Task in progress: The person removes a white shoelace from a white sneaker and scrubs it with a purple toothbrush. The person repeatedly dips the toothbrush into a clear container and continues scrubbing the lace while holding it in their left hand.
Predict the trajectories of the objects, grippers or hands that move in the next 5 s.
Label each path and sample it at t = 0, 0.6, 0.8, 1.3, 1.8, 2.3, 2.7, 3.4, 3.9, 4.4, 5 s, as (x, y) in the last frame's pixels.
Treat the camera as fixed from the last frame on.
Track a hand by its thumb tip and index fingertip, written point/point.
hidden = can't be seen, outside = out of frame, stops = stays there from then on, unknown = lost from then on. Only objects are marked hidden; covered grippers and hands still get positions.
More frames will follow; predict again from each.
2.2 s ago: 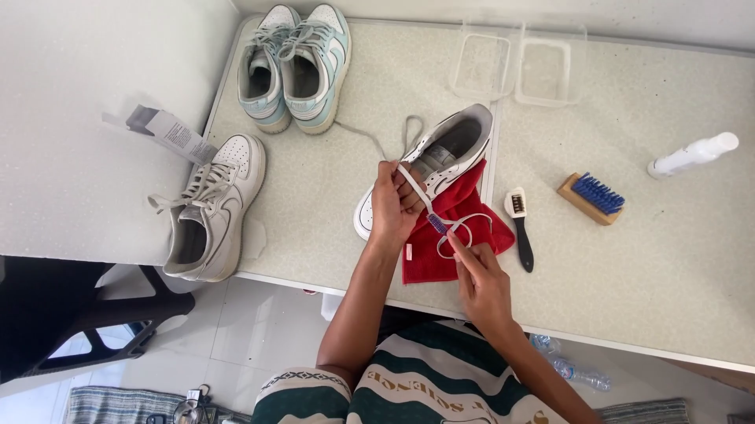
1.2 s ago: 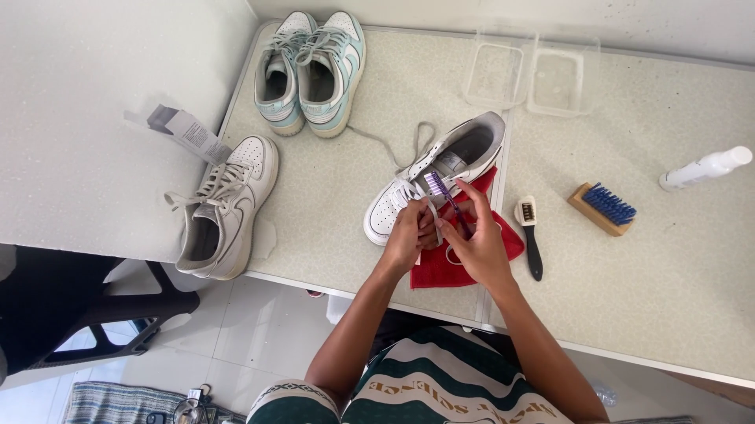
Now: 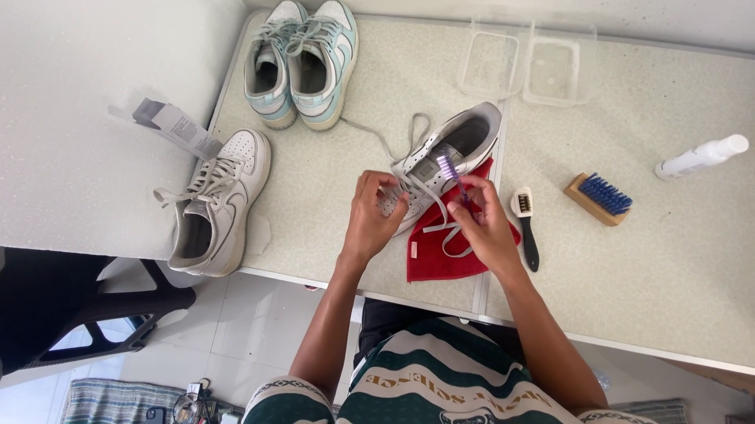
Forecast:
purple toothbrush: (459, 186) (524, 196) (532, 214) (461, 206) (488, 190) (590, 210) (650, 235) (511, 195) (565, 215) (489, 263) (498, 288)
white shoelace: (439, 205) (440, 219) (441, 221) (432, 211) (450, 202) (469, 196) (512, 223) (480, 233) (469, 245) (451, 232) (453, 243)
left hand: (404, 195)/(398, 183) (425, 198)/(435, 183) (426, 197)/(436, 193) (433, 197)/(425, 188) (418, 190)/(424, 189) (395, 172)/(400, 160) (420, 218)/(405, 219) (497, 250)/(526, 244) (450, 203)/(495, 195) (427, 210)/(472, 178) (423, 200)/(458, 176)
right hand: (453, 206)/(462, 179) (515, 213)/(524, 187) (523, 230)/(533, 205) (432, 225)/(471, 185) (476, 218)/(474, 191) (558, 238)/(551, 204) (612, 257)/(604, 216) (509, 224)/(492, 179) (529, 224)/(534, 207) (475, 258)/(479, 252) (478, 264)/(479, 262)

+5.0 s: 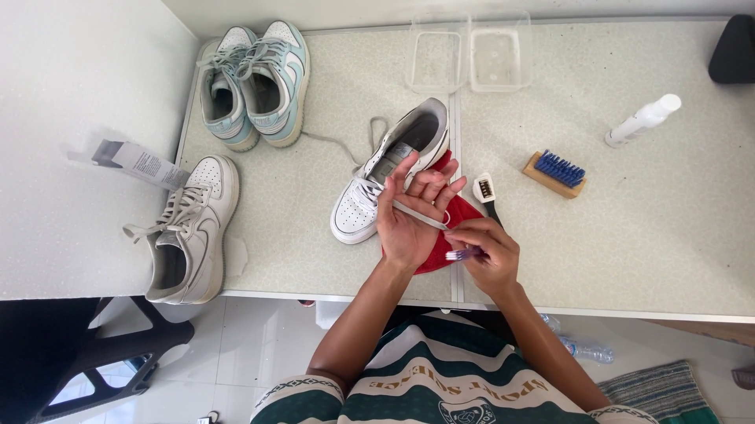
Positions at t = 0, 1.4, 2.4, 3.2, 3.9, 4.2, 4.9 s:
purple toothbrush: (468, 253) (445, 232) (438, 236) (432, 240) (432, 230) (424, 221) (433, 235)
white shoelace: (420, 217) (401, 210) (391, 201) (389, 200) (402, 205) stops
left hand: (385, 181)/(413, 153) (373, 176)/(411, 148) (353, 164)/(391, 136) (354, 164)/(393, 136) (374, 166)/(421, 145) (379, 169)/(427, 147) (373, 172)/(421, 151)
right hand: (447, 234)/(447, 231) (450, 236)/(453, 238) (443, 242)/(447, 248) (439, 250)/(443, 254) (439, 234)/(442, 239) (433, 227)/(434, 232) (440, 242)/(441, 242)

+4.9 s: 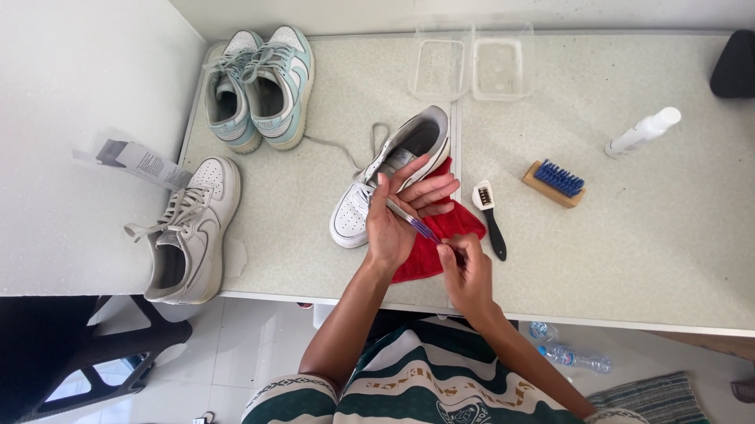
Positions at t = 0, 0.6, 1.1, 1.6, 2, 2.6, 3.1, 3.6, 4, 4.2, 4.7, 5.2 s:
purple toothbrush: (435, 240) (439, 242) (447, 246) (430, 240) (522, 142) (510, 68) (512, 98) (517, 91) (522, 101) (506, 145) (435, 213) (437, 225)
white shoelace: (401, 212) (397, 210) (394, 210) (405, 213) (394, 208) (400, 204) (403, 202) (404, 203) (406, 201) (405, 193) (404, 197) (400, 200)
left hand: (377, 176)/(425, 156) (365, 172)/(415, 152) (365, 171)/(412, 153) (382, 173)/(426, 159) (364, 167)/(406, 152) (376, 164)/(405, 150) (378, 163)/(405, 148) (380, 165)/(406, 148) (383, 163)/(408, 147) (380, 157)/(406, 139) (384, 164)/(419, 142) (378, 167)/(413, 144)
right hand: (441, 247)/(442, 247) (445, 247)/(447, 251) (451, 254)/(453, 255) (437, 250)/(441, 252) (518, 158)/(525, 157) (511, 79)/(510, 70) (515, 121)/(512, 102) (519, 119)/(519, 91) (521, 128)/(524, 98) (513, 167)/(509, 144) (441, 223)/(435, 204) (442, 241)/(434, 226)

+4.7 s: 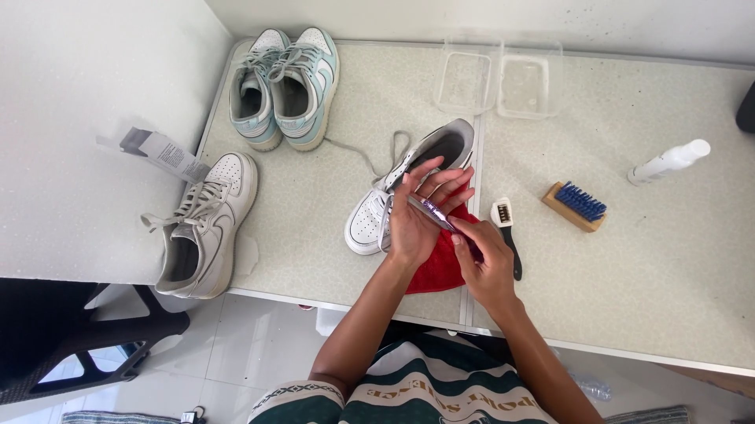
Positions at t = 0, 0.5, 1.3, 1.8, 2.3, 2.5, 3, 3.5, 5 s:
purple toothbrush: (449, 227) (450, 238) (438, 245) (434, 236) (434, 239) (443, 245) (450, 244) (444, 246) (438, 243)
white shoelace: (420, 208) (416, 211) (406, 215) (411, 214) (404, 214) (400, 213) (408, 218) (413, 213) (420, 227)
left hand: (404, 175)/(439, 156) (397, 177)/(433, 158) (381, 180)/(419, 160) (391, 179)/(428, 161) (377, 176)/(413, 156) (369, 174)/(402, 154) (379, 174)/(413, 156) (387, 173)/(427, 155) (395, 196)/(452, 172)
right hand: (455, 237)/(450, 218) (454, 255)/(448, 239) (442, 262)/(437, 248) (438, 249)/(433, 233) (437, 250)/(431, 236) (448, 262)/(442, 247) (452, 261)/(447, 244) (449, 263)/(445, 248) (449, 258)/(442, 248)

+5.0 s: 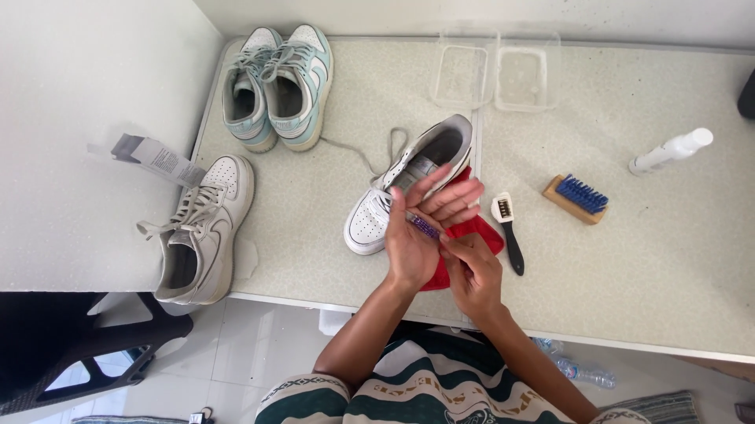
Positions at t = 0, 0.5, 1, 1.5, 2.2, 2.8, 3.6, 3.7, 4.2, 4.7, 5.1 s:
purple toothbrush: (436, 236) (438, 242) (432, 241) (436, 240) (460, 240) (483, 248) (503, 237) (512, 238) (504, 228) (483, 258) (485, 256)
white shoelace: (416, 220) (408, 218) (407, 220) (419, 223) (406, 215) (417, 219) (433, 240) (439, 246) (429, 237) (433, 232) (419, 234)
left hand: (391, 189)/(448, 163) (377, 183)/(427, 157) (374, 187)/(423, 162) (393, 193)/(444, 173) (366, 182)/(413, 159) (377, 179)/(412, 161) (413, 194)/(446, 174) (414, 198)/(451, 180) (431, 211)/(433, 166) (416, 199)/(442, 170) (411, 195)/(431, 167)
right hand: (447, 251)/(440, 241) (446, 257)/(439, 246) (442, 254)/(434, 244) (444, 252)/(436, 239) (459, 253)/(459, 235) (459, 249)/(477, 227) (503, 253)/(488, 234) (509, 256)/(494, 237) (505, 248)/(485, 242) (449, 254)/(452, 241) (458, 256)/(462, 237)

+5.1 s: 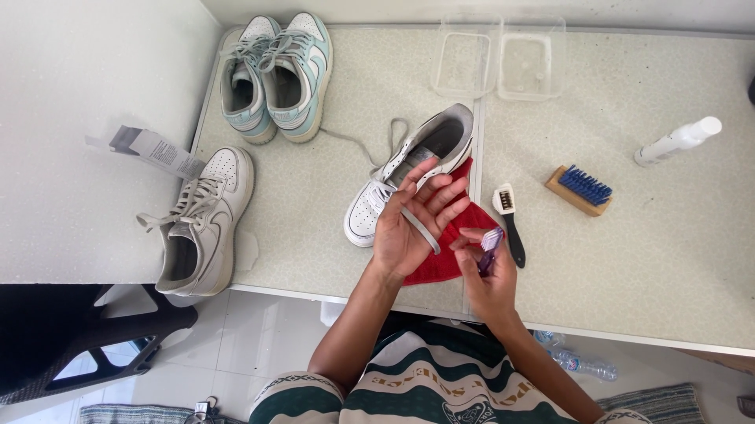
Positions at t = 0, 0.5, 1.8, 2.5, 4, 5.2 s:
purple toothbrush: (488, 251) (550, 84) (480, 218) (429, 229) (432, 236) (456, 232)
white shoelace: (421, 228) (422, 236) (407, 224) (413, 222) (404, 217) (402, 213)
left hand: (414, 189)/(433, 160) (411, 193)/(434, 169) (388, 182)/(409, 157) (391, 182)/(434, 156) (374, 177)/(427, 151) (362, 169)/(415, 138)
right hand: (461, 251)/(465, 231) (558, 99)/(551, 82) (492, 229)/(476, 213) (442, 244)/(432, 229) (443, 249)/(432, 236) (462, 248)/(453, 236)

